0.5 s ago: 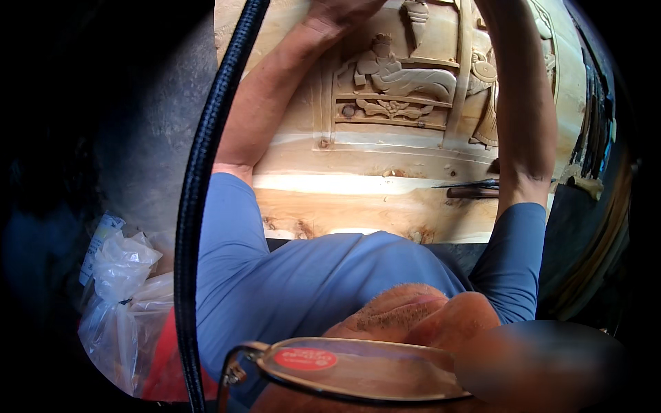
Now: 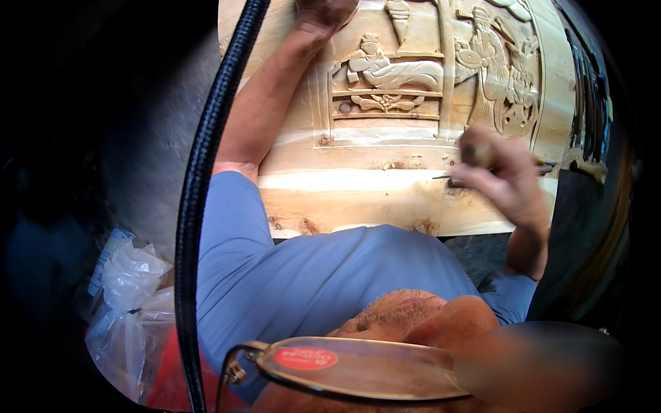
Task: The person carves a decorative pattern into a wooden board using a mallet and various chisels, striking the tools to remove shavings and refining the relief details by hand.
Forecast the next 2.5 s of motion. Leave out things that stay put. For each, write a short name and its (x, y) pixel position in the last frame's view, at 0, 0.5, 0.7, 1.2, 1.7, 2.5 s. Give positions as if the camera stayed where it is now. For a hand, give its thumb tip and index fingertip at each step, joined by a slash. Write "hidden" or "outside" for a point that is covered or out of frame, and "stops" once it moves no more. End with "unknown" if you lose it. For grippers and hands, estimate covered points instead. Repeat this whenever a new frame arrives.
wide chisel with a thick rounded wooden handle: (479, 154) (431, 203) (428, 199) (442, 213) (492, 203) (494, 189)
left hand: outside (330, 27)/(334, 18) (322, 43)/(325, 34) (321, 44)/(325, 34) (388, 108)/(398, 103) (424, 171)/(427, 167)
right hand: (451, 171)/(465, 161) (397, 194)/(414, 182) (396, 198)/(411, 179) (427, 215)/(423, 198) (497, 210)/(497, 194) (510, 184)/(505, 166)

